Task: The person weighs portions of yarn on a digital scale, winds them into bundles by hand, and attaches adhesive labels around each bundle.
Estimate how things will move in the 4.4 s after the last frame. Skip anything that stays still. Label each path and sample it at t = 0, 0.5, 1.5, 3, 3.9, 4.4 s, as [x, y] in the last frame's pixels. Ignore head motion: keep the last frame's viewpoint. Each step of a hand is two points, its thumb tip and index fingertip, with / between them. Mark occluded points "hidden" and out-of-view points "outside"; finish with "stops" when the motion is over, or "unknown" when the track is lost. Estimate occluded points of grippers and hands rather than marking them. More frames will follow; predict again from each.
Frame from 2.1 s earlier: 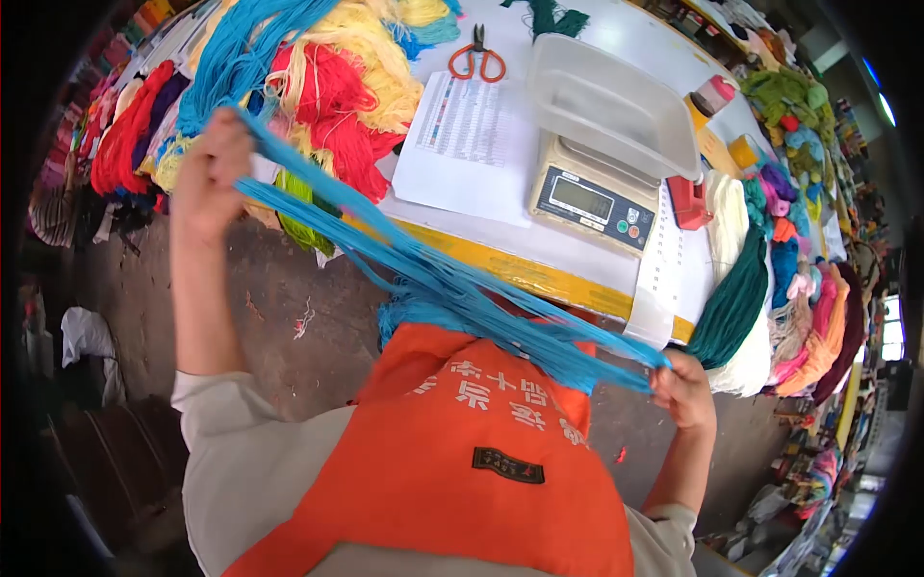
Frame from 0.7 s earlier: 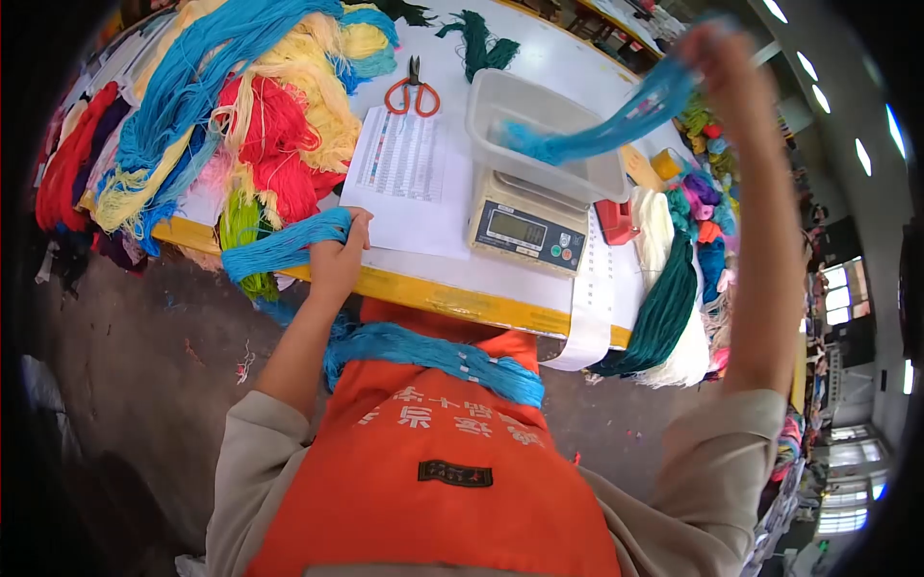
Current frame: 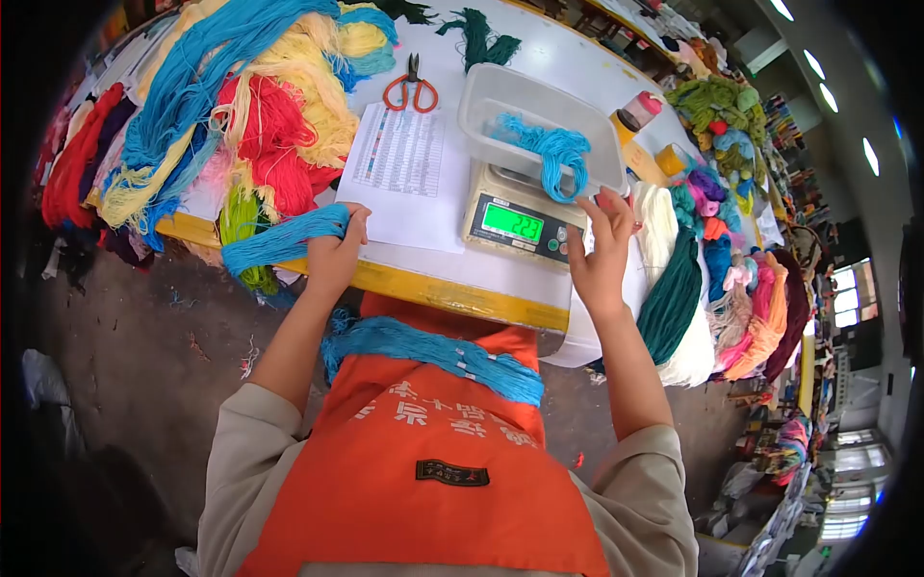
small blue yarn skein: [554, 150] [563, 155] [553, 197] [540, 320] [570, 355] [560, 348]
small blue yarn skein: [284, 239] [289, 257] [434, 272] [337, 290] [479, 315] [481, 317]
left hand: [362, 216]/[366, 218] [371, 234]/[388, 235] [476, 273]/[492, 275] [229, 170]/[229, 178] [537, 340]/[553, 320] [535, 341]/[548, 325]
right hand: [576, 231]/[583, 201] [557, 222]/[566, 210] [490, 286]/[487, 271] [548, 412]/[542, 411] [611, 306]/[617, 294] [609, 313]/[615, 309]

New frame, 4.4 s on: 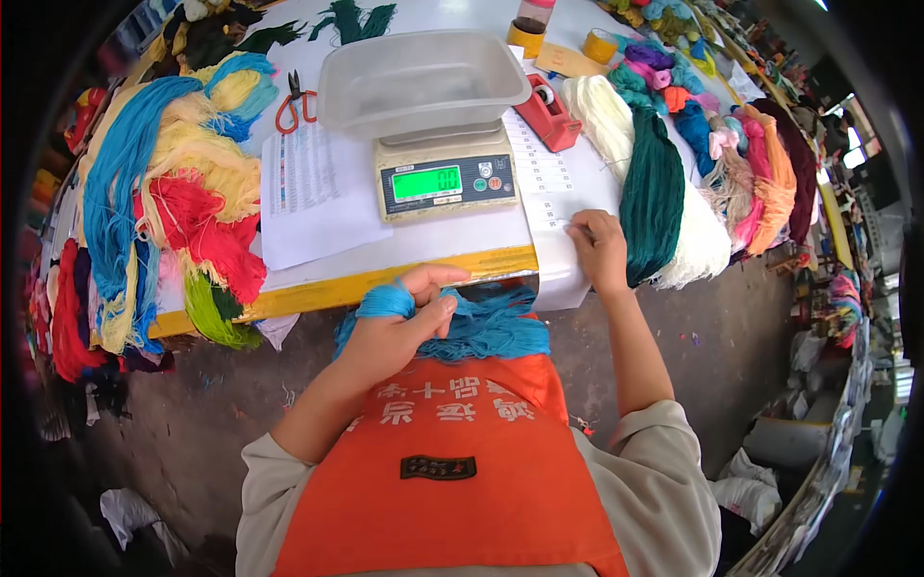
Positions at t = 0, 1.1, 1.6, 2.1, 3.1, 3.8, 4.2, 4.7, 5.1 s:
small blue yarn skein: [476, 306] [429, 312] [460, 303] [454, 296] [386, 344] hidden hidden hidden hidden
small blue yarn skein: [384, 303] [374, 318] [385, 297] [367, 302] [197, 364] [351, 273] [324, 51] [457, 58] [450, 87]
small white adhesive label: [575, 228] [440, 273] [440, 320] [432, 290] [438, 349] hidden hidden hidden hidden
left hand: [452, 306]/[468, 281] [435, 299]/[432, 239] [430, 309]/[431, 330] [421, 298]/[436, 300] [88, 326]/[97, 315] [372, 353]/[369, 313] [341, 324]/[343, 322] [348, 336]/[349, 334] [323, 314]/[320, 313]
right hand: [573, 231]/[578, 225] [446, 283]/[439, 258] [447, 316]/[439, 302] [438, 303]/[438, 268] [585, 340]/[593, 340] [284, 328]/[289, 308] unknown

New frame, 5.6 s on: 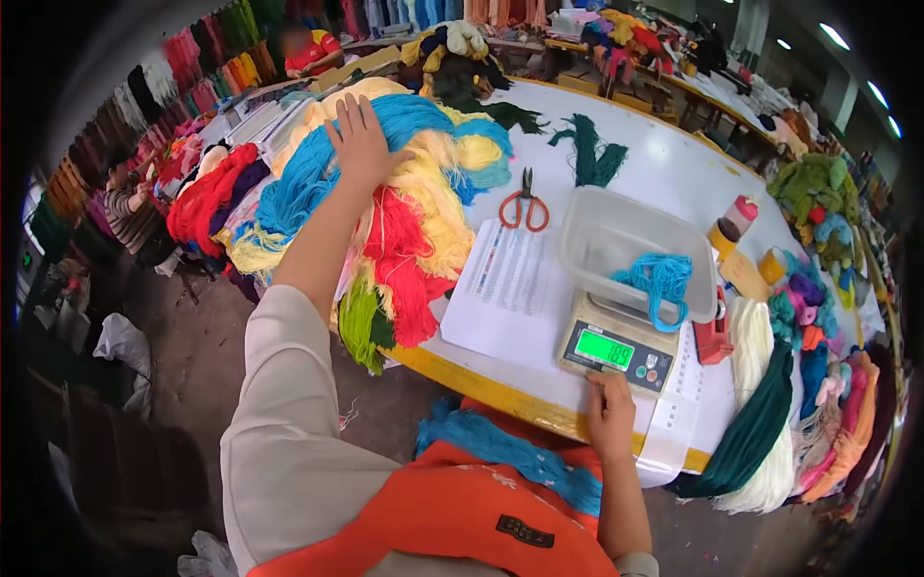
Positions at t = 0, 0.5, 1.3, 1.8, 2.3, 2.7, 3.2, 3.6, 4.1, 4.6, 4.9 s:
large blue yarn hank: [339, 151] [379, 141] [374, 155] [292, 111] [214, 411] [244, 475] [288, 474] [249, 467] [239, 395] [297, 439] [336, 464]
left hand: [404, 149]/[363, 97] [374, 152]/[371, 129] [386, 162]/[379, 144] [299, 94]/[306, 92] [246, 401]/[233, 299] [242, 439]/[332, 359] [290, 539]/[383, 416] [314, 314]/[365, 246] [155, 104]/[237, 113] unknown
right hand: [598, 389]/[595, 381] [598, 389]/[595, 383] [597, 392]/[595, 385] [596, 393]/[593, 386] [321, 366]/[289, 328] [293, 381]/[246, 347] [383, 404]/[368, 386] [371, 414]/[373, 409] [390, 450]/[368, 420] unknown

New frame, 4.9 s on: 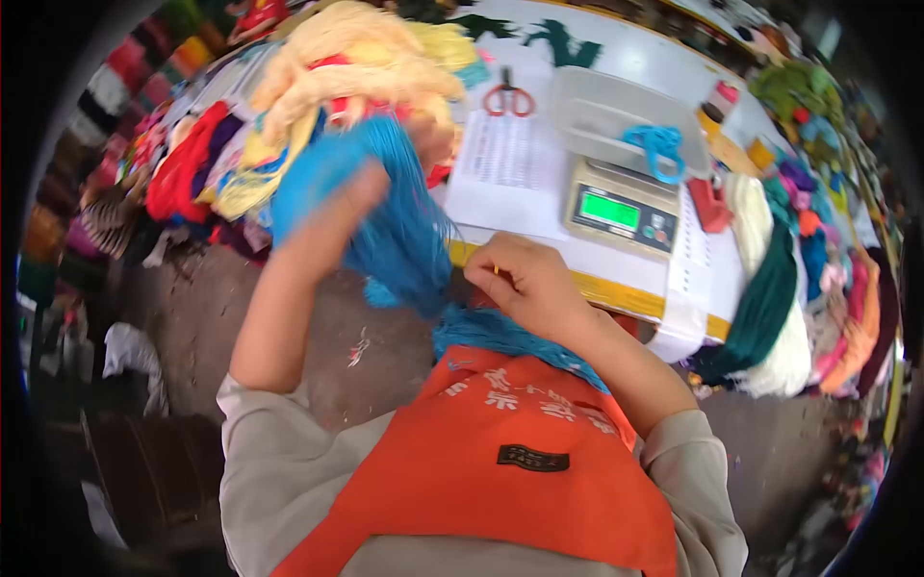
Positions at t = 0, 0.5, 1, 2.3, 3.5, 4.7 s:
small blue yarn skein: [657, 146] [657, 146] [657, 146] [657, 146] [776, 344] [618, 347]
large blue yarn hank: [375, 209] [483, 236] [469, 239] [329, 294] [518, 272] [541, 299]
left hand: [379, 179]/[431, 127] [529, 222]/[568, 207] [511, 240]/[527, 212] [314, 320]/[366, 223] [579, 339]/[632, 259] [604, 316]/[620, 280]
right hand: [477, 283]/[477, 278] [546, 250]/[552, 241] [539, 241]/[537, 237] [669, 192]/[666, 165] [809, 398]/[825, 382] [680, 293]/[684, 289]

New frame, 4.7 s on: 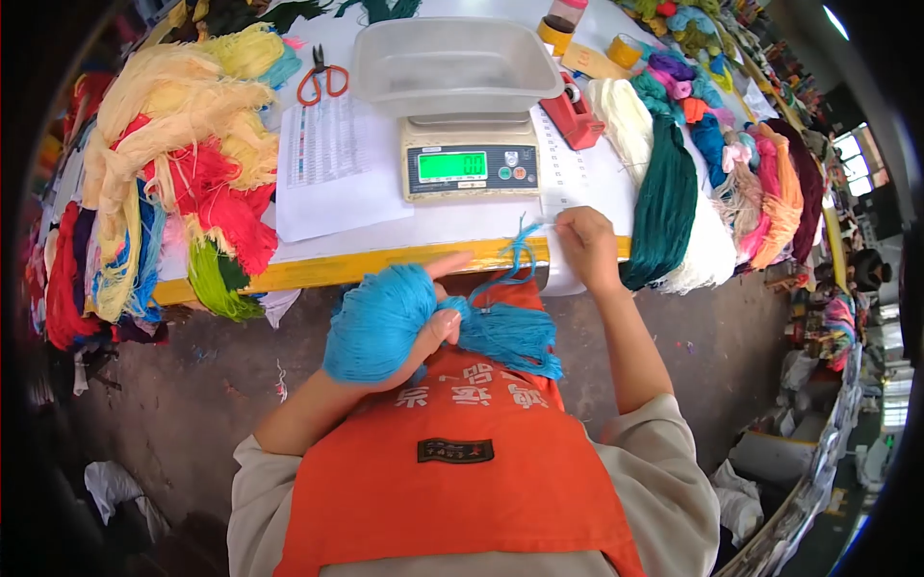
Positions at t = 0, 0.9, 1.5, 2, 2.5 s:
small blue yarn skein: [498, 325] [466, 329] [440, 301] [436, 292] [383, 327]
large blue yarn hank: [378, 320] [370, 323] [359, 304] [358, 295] [205, 352]
small white adhesive label: [553, 221] [449, 286] [441, 286] [432, 279] [452, 328]
left hand: [457, 313]/[466, 259] [445, 301]/[449, 276] [435, 300]/[427, 319] [426, 283]/[424, 272] [124, 308]/[146, 295]
right hand: [560, 229]/[563, 224] [464, 282]/[455, 252] [447, 297]/[450, 277] [464, 302]/[458, 261] [616, 322]/[619, 329]

